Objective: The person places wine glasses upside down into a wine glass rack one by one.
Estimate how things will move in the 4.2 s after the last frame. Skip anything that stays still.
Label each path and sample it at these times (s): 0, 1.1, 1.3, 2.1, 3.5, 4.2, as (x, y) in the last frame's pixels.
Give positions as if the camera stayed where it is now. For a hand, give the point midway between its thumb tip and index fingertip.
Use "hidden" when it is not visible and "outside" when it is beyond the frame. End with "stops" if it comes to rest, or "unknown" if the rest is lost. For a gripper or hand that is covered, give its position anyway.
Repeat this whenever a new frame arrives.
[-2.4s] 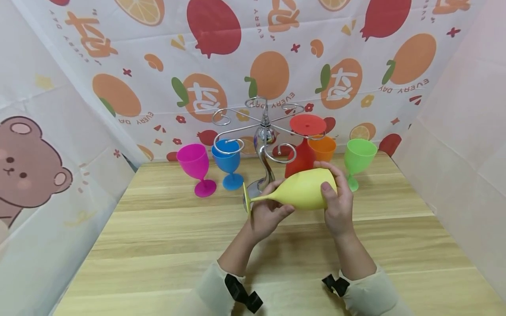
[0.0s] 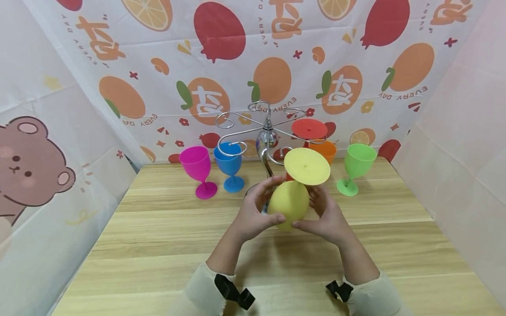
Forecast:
yellow plastic wine glass: (293, 193) (294, 190) (294, 189) (291, 179) (280, 176) (271, 179)
left hand: (270, 194) (275, 191) (274, 190) (270, 184) (265, 180) (255, 183)
right hand: (285, 201) (294, 179) (291, 178) (287, 170) (274, 169) (263, 175)

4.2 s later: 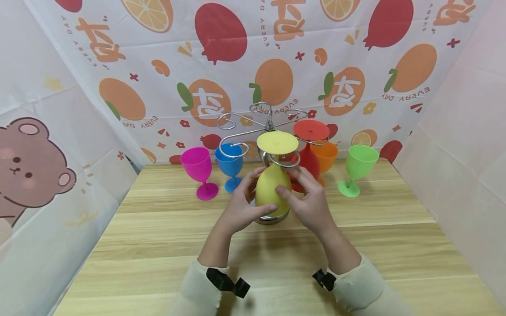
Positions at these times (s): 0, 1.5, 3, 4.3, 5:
yellow plastic wine glass: (274, 182) (279, 187) (283, 186) stops
left hand: (257, 186) (262, 192) (268, 191) stops
right hand: (265, 178) (271, 187) (278, 186) stops

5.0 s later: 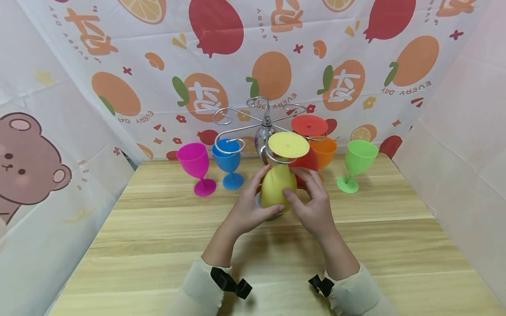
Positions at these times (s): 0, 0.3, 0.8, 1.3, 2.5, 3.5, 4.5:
left hand: (265, 185) (264, 185) (265, 185) (250, 172) (258, 179) stops
right hand: (273, 180) (273, 181) (274, 182) (281, 170) (273, 156) (271, 157) (284, 155)

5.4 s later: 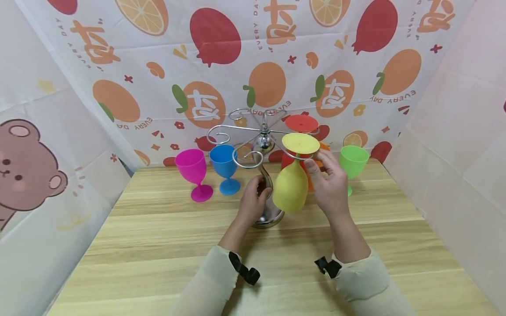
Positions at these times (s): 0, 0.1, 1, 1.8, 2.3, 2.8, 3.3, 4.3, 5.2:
yellow plastic wine glass: (293, 179) (292, 179) (296, 176) (296, 169) (296, 167) stops
green plastic wine glass: (353, 164) (353, 164) (353, 164) (353, 164) (353, 164) (353, 164) (342, 167) (342, 168) (343, 171)
red plastic wine glass: (293, 155) (293, 155) (289, 152) (283, 147) stops
right hand: (293, 155) (294, 155) (300, 149) (302, 142) (303, 141) (304, 143) (323, 144) (327, 150) (332, 155)

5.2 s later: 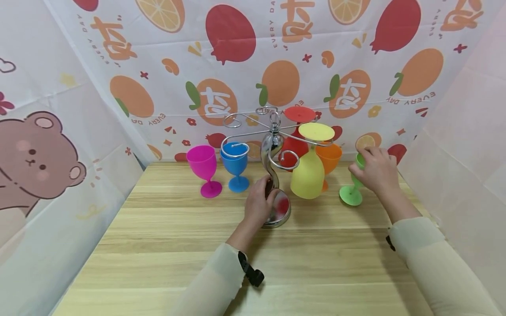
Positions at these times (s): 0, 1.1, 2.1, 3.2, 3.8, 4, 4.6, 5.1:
green plastic wine glass: (357, 174) (347, 188) (322, 190) (309, 190) (304, 193) (303, 193) (298, 196) (296, 200)
left hand: (263, 183) (263, 184) (260, 183) (289, 197) (286, 194) (284, 194) (280, 192) (277, 193)
right hand: (345, 156) (350, 164) (329, 172) (320, 173) (313, 176) (312, 177) (303, 188) (295, 197)

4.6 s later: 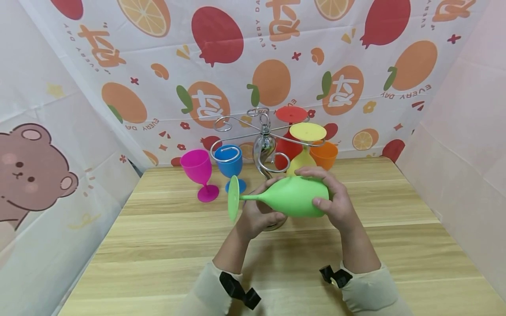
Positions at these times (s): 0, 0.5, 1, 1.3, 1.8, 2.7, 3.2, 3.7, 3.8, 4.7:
green plastic wine glass: (288, 197) (286, 200) (282, 199) (283, 200) (286, 192) (286, 187) (287, 186) (284, 183) (283, 183) (276, 180)
left hand: (270, 193) (268, 194) (266, 194) (267, 192) (266, 185) (267, 186) (265, 184) (264, 184) (263, 184) (257, 180)
right hand: (294, 188) (286, 197) (280, 200) (279, 201) (280, 195) (282, 189) (283, 189) (280, 189) (279, 189) (273, 186)

